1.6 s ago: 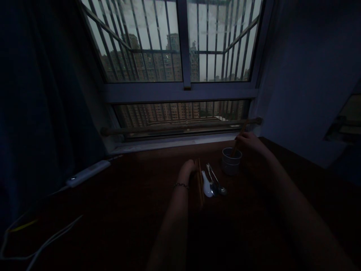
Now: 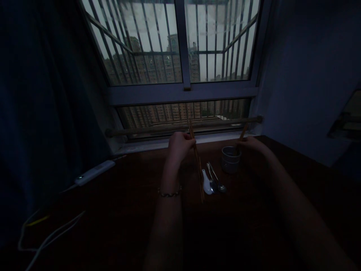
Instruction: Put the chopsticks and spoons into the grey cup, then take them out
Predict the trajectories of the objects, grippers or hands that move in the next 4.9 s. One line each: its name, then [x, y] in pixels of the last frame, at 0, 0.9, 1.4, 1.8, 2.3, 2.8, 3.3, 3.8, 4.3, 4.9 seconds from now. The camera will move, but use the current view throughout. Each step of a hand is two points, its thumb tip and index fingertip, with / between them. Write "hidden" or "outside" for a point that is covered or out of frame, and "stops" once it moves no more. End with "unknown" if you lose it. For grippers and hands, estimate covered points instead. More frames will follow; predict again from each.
wooden chopsticks: [195, 149] [234, 131] [233, 137] [235, 141] [235, 141] [235, 141] [235, 141] [235, 141] [235, 141] hidden
wooden chopsticks: [201, 184] hidden hidden hidden [202, 173] [195, 178] [196, 177] [192, 186] [194, 167] [257, 123]
left hand: [193, 141]/[193, 144] [236, 125]/[235, 126] [234, 137]/[234, 137] [233, 141]/[231, 137] [189, 168]/[190, 169] [194, 181]/[197, 185] [192, 178]/[195, 185] [194, 180]/[190, 188] [197, 170]/[197, 172] [203, 186]/[200, 191]

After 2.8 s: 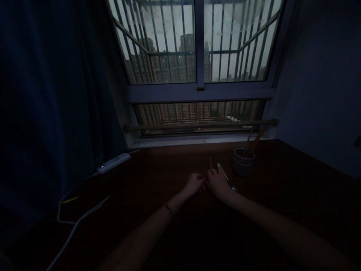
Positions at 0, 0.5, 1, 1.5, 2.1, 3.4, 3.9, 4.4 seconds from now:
wooden chopsticks: [206, 176] [207, 176] [204, 183] [208, 165] [276, 126] [255, 143] stops
left hand: [205, 180]/[208, 183] [204, 176]/[206, 183] [205, 178]/[202, 185] [210, 168]/[209, 171] [214, 184]/[210, 189] [218, 192]/[214, 196] [218, 191]/[214, 196] [212, 172]/[209, 173]
right hand: [207, 179]/[209, 175] [207, 179]/[208, 177] [207, 182]/[207, 180] [207, 162]/[209, 163] [271, 129]/[271, 129] [258, 146]/[263, 149] [230, 158]/[235, 161] [225, 173]/[224, 172]

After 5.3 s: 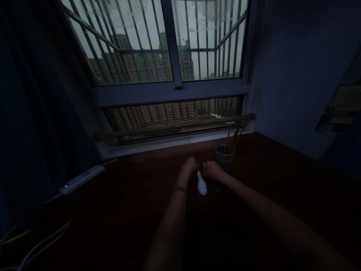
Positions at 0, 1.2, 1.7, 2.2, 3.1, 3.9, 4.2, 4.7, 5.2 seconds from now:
white ceramic spoon: [201, 184] [200, 185] [200, 165] [199, 139] [220, 147] [218, 147] stops
metal spoon: [205, 170] [221, 145] [219, 147] hidden hidden hidden hidden hidden hidden
long thin metal spoon: [206, 182] [206, 182] [206, 182] [206, 182] hidden hidden [205, 168] [215, 135] [223, 138]
left hand: [199, 168]/[196, 169] [199, 174]/[197, 176] unknown
right hand: [203, 173]/[205, 171] [220, 148]/[222, 148] [220, 149]/[223, 150] [227, 144]/[231, 146] unknown

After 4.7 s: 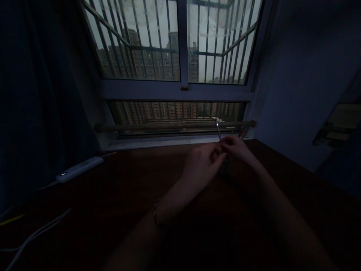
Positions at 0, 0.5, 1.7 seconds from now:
long thin metal spoon: [221, 138] [229, 141] [215, 149]
left hand: [222, 158]/[219, 159] [216, 270]/outside [216, 261]/[213, 263]
right hand: [222, 145]/[219, 144] [228, 144]/[228, 143] [221, 155]/[221, 158]

